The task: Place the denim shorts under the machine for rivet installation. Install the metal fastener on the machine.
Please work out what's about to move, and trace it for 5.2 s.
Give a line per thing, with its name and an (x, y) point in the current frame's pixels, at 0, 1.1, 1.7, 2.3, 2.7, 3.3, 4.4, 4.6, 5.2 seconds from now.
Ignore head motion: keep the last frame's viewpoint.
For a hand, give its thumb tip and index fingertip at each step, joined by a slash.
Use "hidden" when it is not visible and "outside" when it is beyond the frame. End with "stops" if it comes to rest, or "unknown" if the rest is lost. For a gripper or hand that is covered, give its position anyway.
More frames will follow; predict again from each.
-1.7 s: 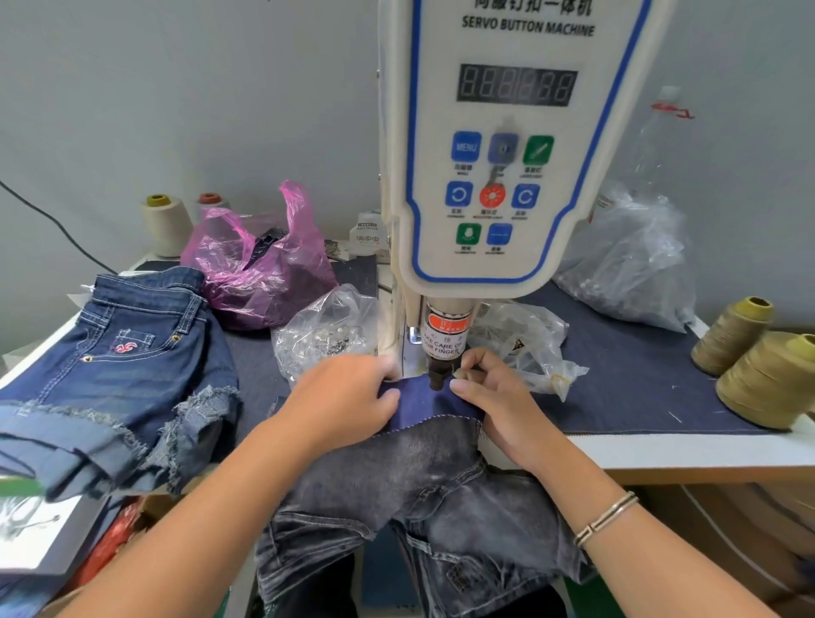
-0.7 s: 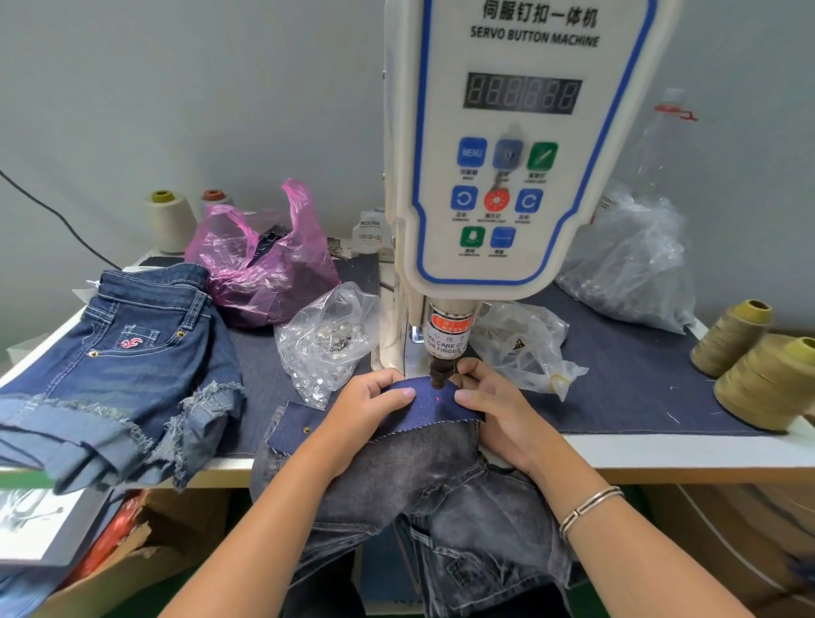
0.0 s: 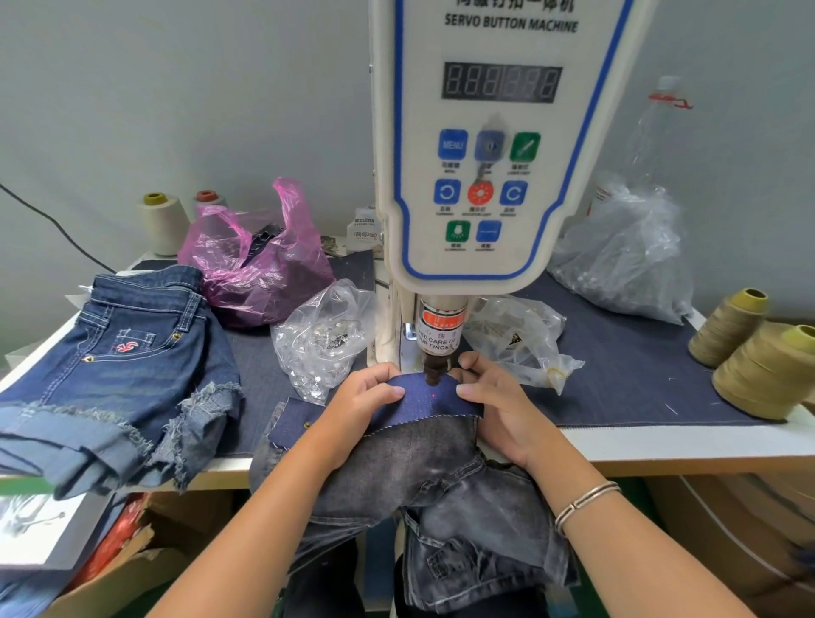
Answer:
gray denim shorts: (410, 484) (414, 485) (417, 484) (416, 486) (412, 489) (408, 495) (113, 322) (123, 349) (132, 356)
left hand: (405, 394)/(398, 400) (409, 395)/(403, 396) (402, 394)/(397, 394) (402, 396)/(395, 397) (419, 398)/(422, 403) (409, 414)/(374, 425) (248, 303)/(255, 302) (238, 343)/(233, 350) (246, 351)/(240, 360)
right hand: (454, 392)/(459, 367) (456, 390)/(469, 368) (457, 390)/(467, 367) (457, 392)/(467, 369) (456, 393)/(466, 375) (454, 447)/(476, 429) (185, 384)/(191, 368) (317, 336)/(310, 336) (351, 343)/(342, 333)

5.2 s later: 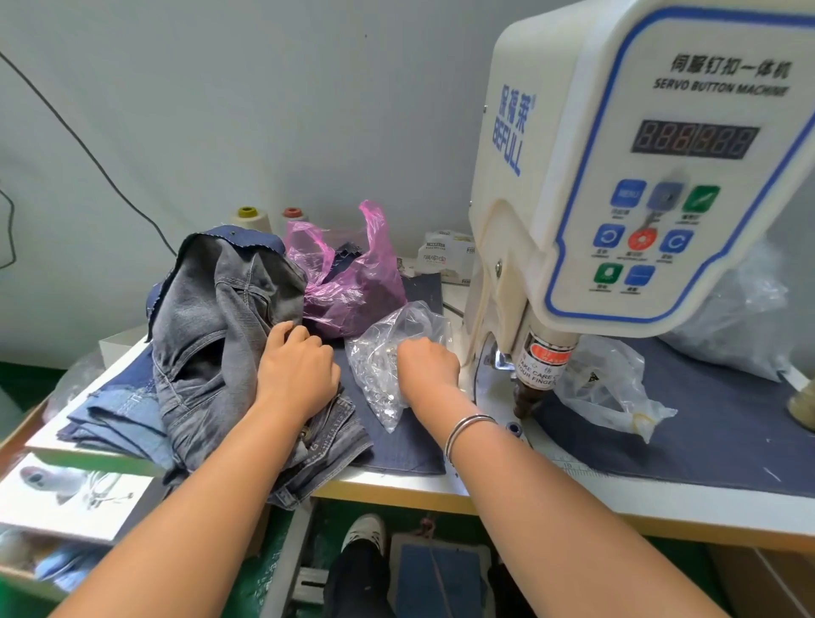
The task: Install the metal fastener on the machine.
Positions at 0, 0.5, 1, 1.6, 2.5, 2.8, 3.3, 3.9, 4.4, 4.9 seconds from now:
small silver fastener: hidden (388, 395) (520, 419) (512, 420) hidden hidden hidden hidden hidden hidden
right hand: (424, 364)/(414, 353) (385, 396)/(386, 400) (520, 419)/(520, 417) (512, 424)/(518, 430) (612, 366)/(606, 376) (582, 374)/(584, 372) (588, 375)/(575, 372) (589, 377)/(585, 369) (593, 377)/(587, 370) (585, 373)/(578, 376)

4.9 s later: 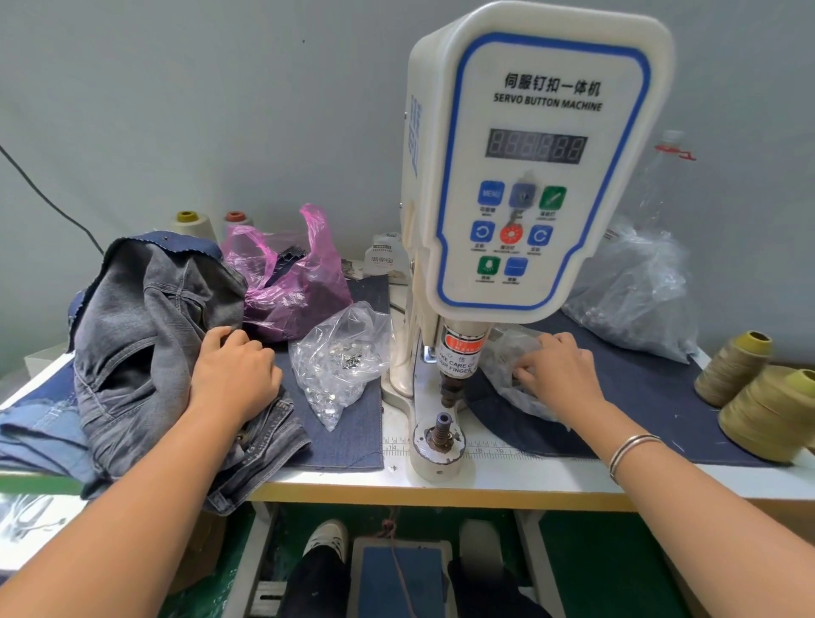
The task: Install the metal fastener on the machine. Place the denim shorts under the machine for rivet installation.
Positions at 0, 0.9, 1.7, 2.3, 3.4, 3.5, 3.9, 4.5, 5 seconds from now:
small brass rivet: hidden (487, 384) (442, 411) (449, 412) hidden hidden hidden hidden hidden
left hand: (263, 371)/(252, 381) (265, 366)/(256, 377) (440, 407)/(446, 414) (448, 410)/(444, 417) (316, 288)/(319, 261) (295, 290)/(284, 252) (296, 316)/(306, 302) (290, 298)/(291, 279) (287, 262)/(275, 268)
right hand: (518, 364)/(514, 367) (477, 391)/(485, 402) (441, 412)/(439, 407) (454, 413)/(456, 397) (464, 420)/(449, 415) stops

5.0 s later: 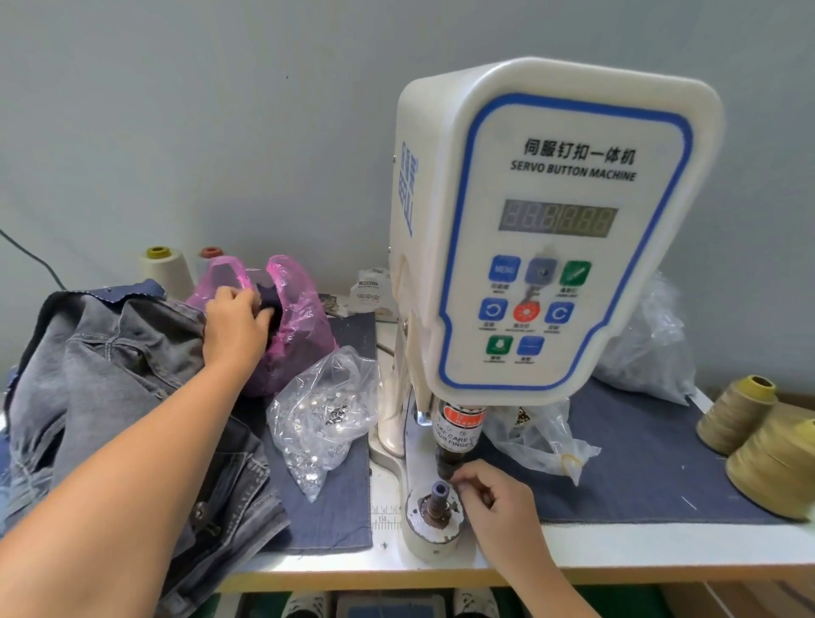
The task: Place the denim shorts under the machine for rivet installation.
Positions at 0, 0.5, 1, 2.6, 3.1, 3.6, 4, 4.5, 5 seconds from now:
gray denim shorts: (115, 389) (115, 389) (115, 389) (202, 481) (179, 496) (176, 484) (175, 489) (179, 486) (176, 481)
navy fabric strip: (267, 303) (288, 329) (324, 509) hidden (293, 546) (290, 529) (305, 525) (298, 475) (303, 446)
left hand: (266, 305)/(253, 311) (267, 289)/(257, 260) (270, 374)/(280, 363) (270, 379)/(254, 373) (286, 366)/(283, 375) (270, 360)/(288, 376) (310, 348)/(304, 379) (276, 345)/(287, 362) (249, 309)/(261, 319)
right hand: (458, 482)/(444, 486) (424, 551)/(408, 539) (340, 457)/(337, 419) (312, 478)/(301, 397) (277, 414)/(234, 391) (309, 423)/(254, 407) (302, 432)/(235, 418) (260, 447)/(265, 451) (339, 506)/(281, 524)

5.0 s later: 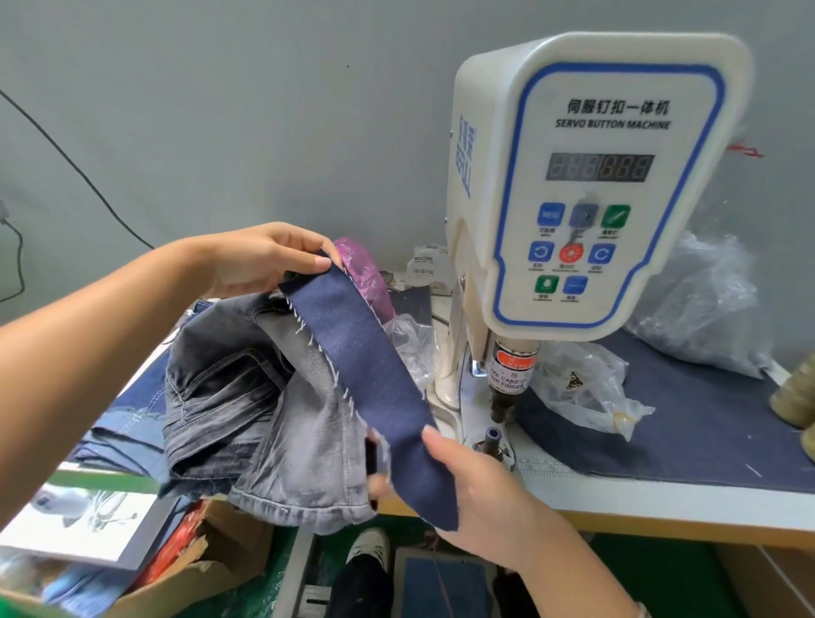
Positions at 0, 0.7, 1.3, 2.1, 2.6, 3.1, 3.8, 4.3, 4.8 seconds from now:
gray denim shorts: (278, 408) (287, 408) (316, 433) (345, 454) (361, 474) (471, 560) (475, 568) (485, 547) (474, 537)
navy fabric strip: (376, 382) (376, 379) (419, 415) (450, 440) (458, 456) (496, 484) (464, 491) (456, 448) (458, 443)
left hand: (330, 271)/(340, 279) (319, 294)/(328, 304) (338, 365)/(332, 355) (438, 413)/(411, 407) (444, 425)/(397, 414) (515, 463)/(505, 474) (472, 470)/(452, 483) (456, 439)/(446, 451) (455, 427)/(443, 439)
right hand: (407, 429)/(359, 444) (418, 439)/(403, 427) (500, 463)/(469, 435) (502, 460)/(467, 430) (512, 473)/(478, 443) (573, 486)/(534, 456) (531, 463)/(504, 441) (507, 431)/(492, 416) (505, 426)/(511, 406)

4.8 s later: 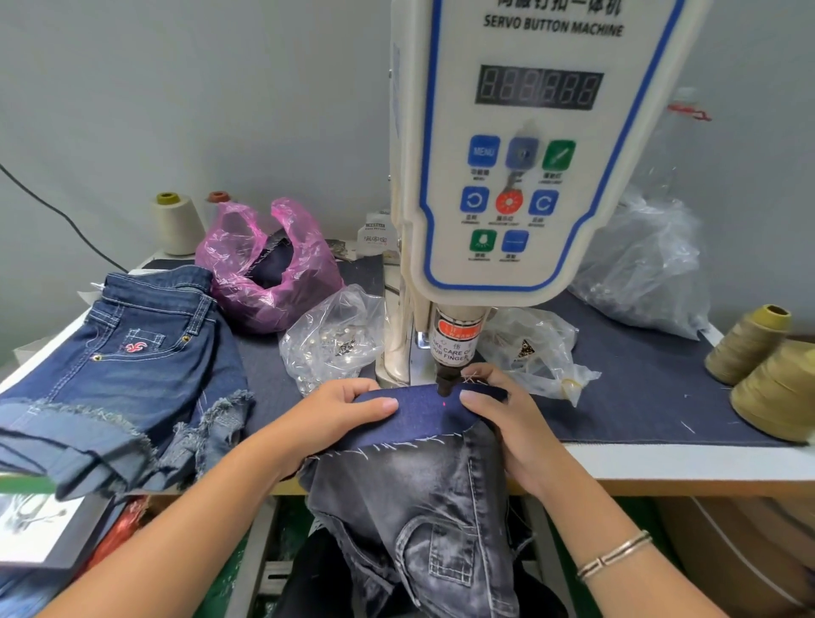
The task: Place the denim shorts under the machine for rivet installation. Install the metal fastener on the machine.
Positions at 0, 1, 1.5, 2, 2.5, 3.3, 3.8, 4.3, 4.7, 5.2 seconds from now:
gray denim shorts: (418, 516) (424, 521) (423, 518) (422, 518) (418, 518) (431, 543) (324, 476) (232, 417) stops
navy fabric strip: (405, 418) (411, 420) (411, 419) (410, 419) (410, 419) (414, 465) (257, 333) (150, 244) (106, 295) (106, 295)
small brass rivet: hidden hidden hidden hidden (442, 406) (460, 454) hidden hidden hidden hidden
left hand: (402, 402)/(389, 415) (406, 404)/(399, 413) (405, 408)/(397, 416) (402, 405)/(392, 413) (401, 405)/(384, 416) (402, 440)/(387, 455) unknown
right hand: (454, 398)/(459, 378) (455, 405)/(468, 376) (464, 404)/(469, 376) (459, 406)/(471, 375) (463, 404)/(471, 379) (490, 453)/(508, 436) (566, 332)/(552, 344) (526, 348)/(527, 346) (525, 351)/(520, 348) (525, 347)/(521, 348)

